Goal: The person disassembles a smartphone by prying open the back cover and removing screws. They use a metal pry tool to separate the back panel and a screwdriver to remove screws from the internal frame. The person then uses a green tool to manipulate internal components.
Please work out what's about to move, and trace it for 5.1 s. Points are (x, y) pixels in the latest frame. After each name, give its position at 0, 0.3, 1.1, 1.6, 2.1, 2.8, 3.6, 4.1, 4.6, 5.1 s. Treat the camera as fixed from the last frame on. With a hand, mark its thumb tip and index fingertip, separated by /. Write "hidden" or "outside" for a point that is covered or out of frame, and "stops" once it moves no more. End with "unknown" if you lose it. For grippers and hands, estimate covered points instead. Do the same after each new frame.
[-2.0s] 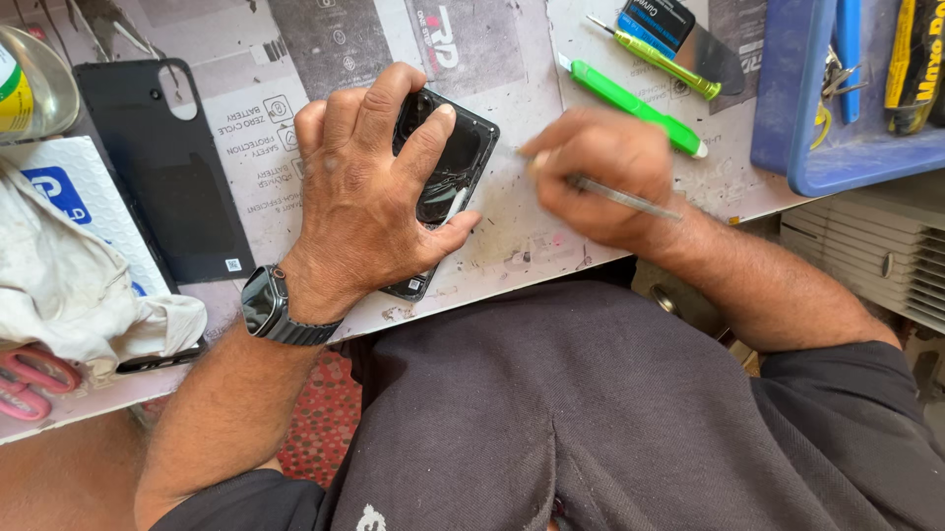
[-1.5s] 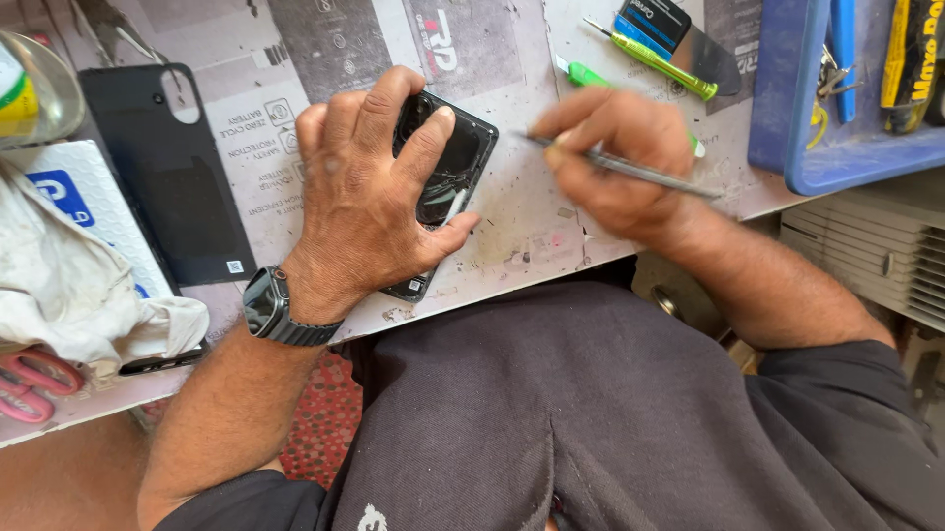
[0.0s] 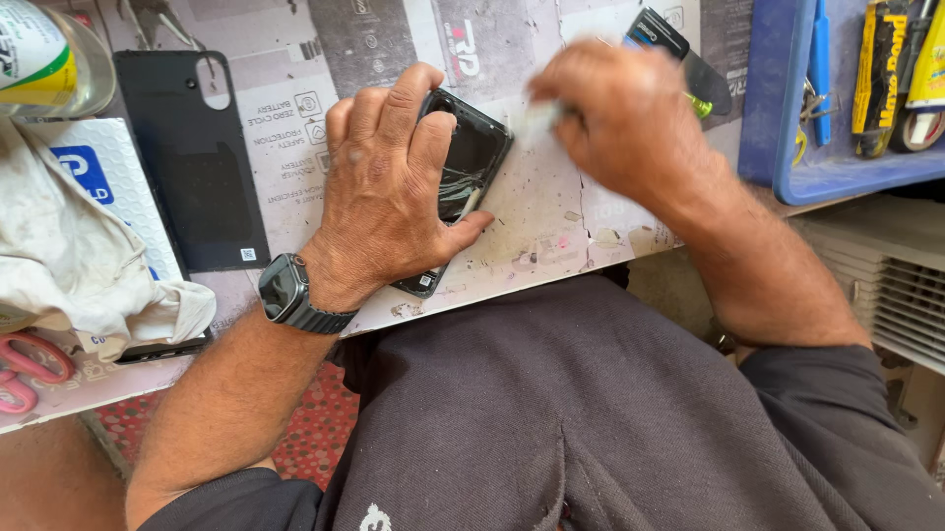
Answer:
black smartphone without back cover: (450, 192) (445, 194) (444, 186) (441, 183) (448, 175) (448, 172) (440, 170) (448, 152) (446, 157) (454, 179)
metal tweezers: (554, 111) (505, 171) (503, 136) (500, 137) (539, 121) (530, 94) (489, 117) outside outside (510, 109)
left hand: (491, 219)/(451, 129) (486, 221)/(444, 139) (492, 206)/(445, 106) (489, 199)/(436, 96) (493, 202)/(439, 101) (492, 199)/(441, 95) (491, 192)/(436, 91) (506, 222)/(467, 186) (493, 205)/(473, 202) (502, 198)/(446, 135)
right hand: (555, 89)/(534, 92) (523, 157)/(518, 146) (509, 135)/(535, 99) (514, 121)/(528, 82) (535, 139)/(549, 100) (516, 114)/(511, 87) (506, 122)/(488, 62) (394, 0)/outside (357, 56)/(355, 31) (501, 111)/(480, 86)

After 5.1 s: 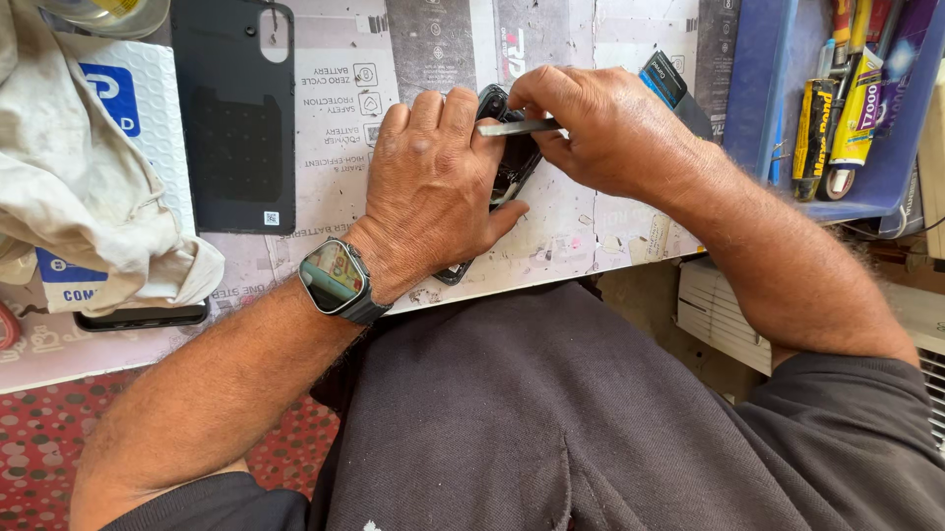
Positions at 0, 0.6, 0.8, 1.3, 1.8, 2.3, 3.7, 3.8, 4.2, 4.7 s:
black smartphone without back cover: (480, 183) (475, 183) (472, 169) (473, 185) (477, 186) (471, 195) (466, 171) (469, 173) (467, 188) (455, 171)
metal tweezers: (543, 125) (525, 133) (541, 115) (509, 138) (520, 140) (476, 55) (620, 128) (628, 123) (635, 183) (623, 236)
left hand: (521, 207)/(480, 141) (516, 206)/(475, 137) (499, 216)/(466, 140) (503, 225)/(473, 167) (508, 226)/(480, 160) (495, 226)/(463, 172) (494, 225)/(462, 147) (495, 228)/(468, 146) (486, 244)/(503, 156) (499, 232)/(511, 139)
right hand: (532, 127)/(523, 100) (534, 134)/(520, 108) (536, 115)/(531, 86) (527, 119)/(521, 107) (539, 130)/(524, 104) (472, 86)/(469, 35) (578, 142)/(599, 115) (591, 138)/(612, 112) (590, 192)/(614, 171) (577, 222)/(602, 217)

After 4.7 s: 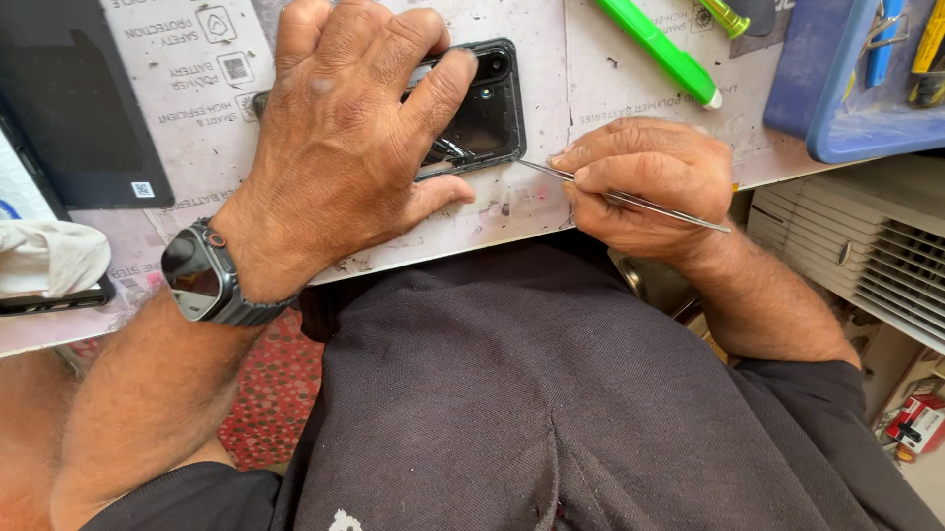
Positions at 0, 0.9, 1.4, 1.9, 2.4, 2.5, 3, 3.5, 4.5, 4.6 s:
metal tweezers: (623, 196) (601, 225) (609, 218) (612, 196) (606, 227) (619, 208) (614, 194) (620, 171) (621, 161) (613, 197)
left hand: (463, 191)/(459, 68) (459, 198)/(476, 58) (453, 202)/(477, 67) (450, 209)/(478, 81) (450, 209)/(476, 77) (449, 208)/(477, 79) (449, 214)/(479, 87) (444, 213)/(480, 87) stops
right hand: (565, 173)/(593, 171) (542, 204)/(558, 205) (552, 184)/(570, 189) (552, 181)/(568, 187) (549, 175)/(570, 189) (546, 197)/(563, 199) (551, 185)/(562, 188) (561, 153)/(580, 156) (556, 153)/(581, 163) (557, 153)/(579, 164)

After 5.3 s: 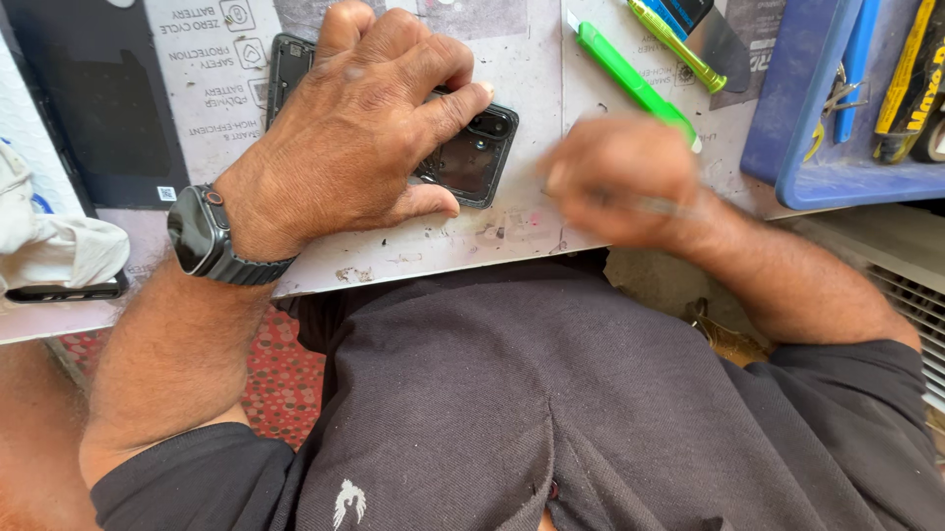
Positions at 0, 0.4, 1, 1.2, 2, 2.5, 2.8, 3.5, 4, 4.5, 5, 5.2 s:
metal tweezers: (613, 199) (604, 199) (615, 180) (617, 172) (622, 159) (616, 166) (664, 153) (529, 168) (575, 168) (632, 168) (621, 177) (625, 172)
left hand: (449, 216)/(489, 97) (446, 221)/(487, 102) (448, 220)/(489, 103) (448, 222)/(488, 102) (449, 222)/(490, 102) (450, 222)/(490, 104) (449, 221)/(489, 102) (453, 222)/(489, 103) (456, 221)/(491, 103) (440, 234)/(490, 125) stops
right hand: (551, 181)/(567, 175) (557, 175)/(575, 172) (569, 151)/(585, 150) (567, 151)/(584, 152) (572, 142)/(592, 139) (562, 151)/(585, 146) (576, 125)/(579, 113) (534, 122)/(534, 110) unknown

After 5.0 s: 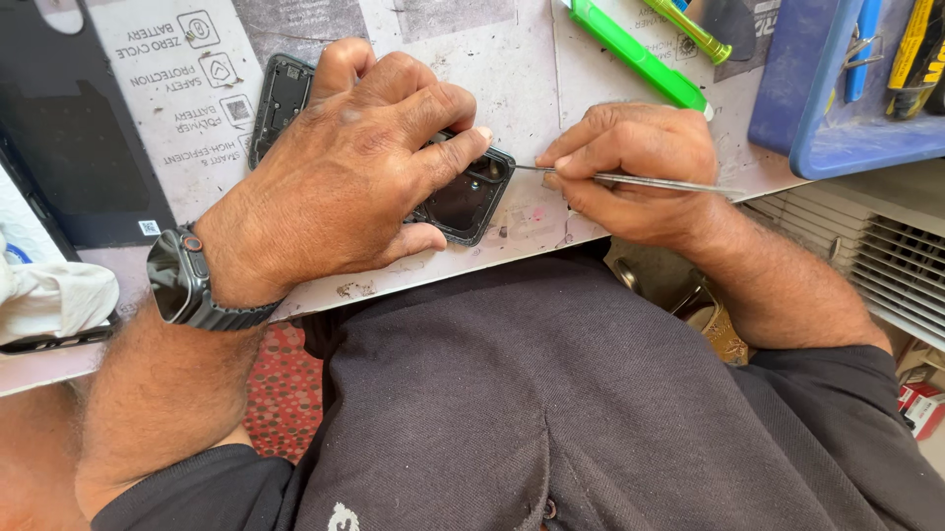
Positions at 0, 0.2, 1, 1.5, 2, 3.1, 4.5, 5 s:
metal tweezers: (628, 180) (631, 175) (628, 167) (630, 170) (627, 170) (559, 136) (546, 134) (562, 129)
green utility knife: (638, 59) (638, 59) (638, 59) (638, 59) (638, 59) (638, 59) (610, 79) (614, 56)
yellow-green precision screwdriver: (679, 19) (679, 19) (679, 19) (679, 19) (679, 19) (679, 19) (635, 45) (670, 15)
right hand: (549, 173)/(575, 168) (550, 175)/(578, 168) (547, 166)/(573, 162) (546, 168)/(575, 165) (548, 168)/(576, 166) (558, 185)/(570, 129) (587, 137)/(607, 106) (562, 162)/(563, 101)

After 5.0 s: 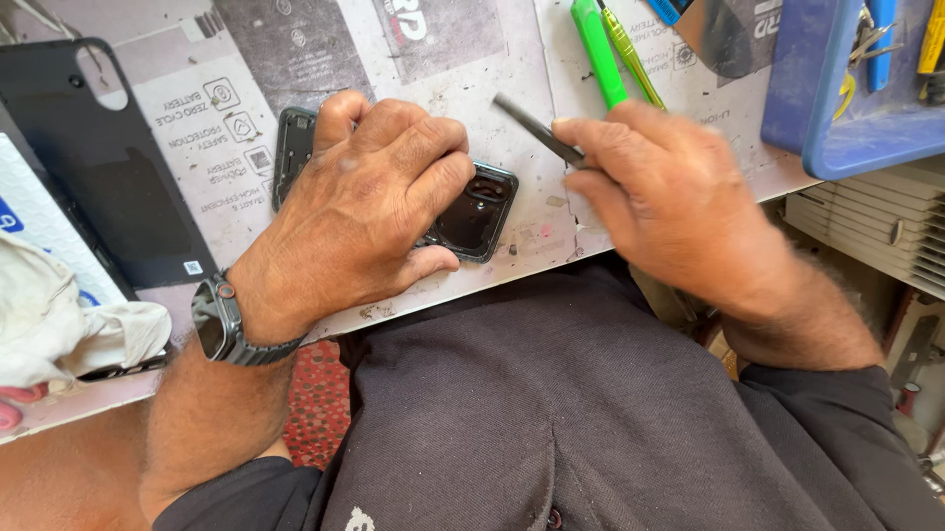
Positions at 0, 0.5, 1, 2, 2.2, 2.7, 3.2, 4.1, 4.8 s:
metal tweezers: (558, 143) (531, 97) stops
green utility knife: (605, 66) (604, 61) (633, 184) (610, 213) (609, 210) (607, 210) (604, 203) (614, 165) (614, 126)
right hand: (561, 175)/(555, 116) (600, 113)/(617, 79) (618, 196)/(600, 140) (547, 199)/(541, 182) (547, 198)/(540, 179) (545, 199)/(539, 181) (542, 203)/(529, 177) (545, 176)/(538, 147) (557, 152)/(539, 140)

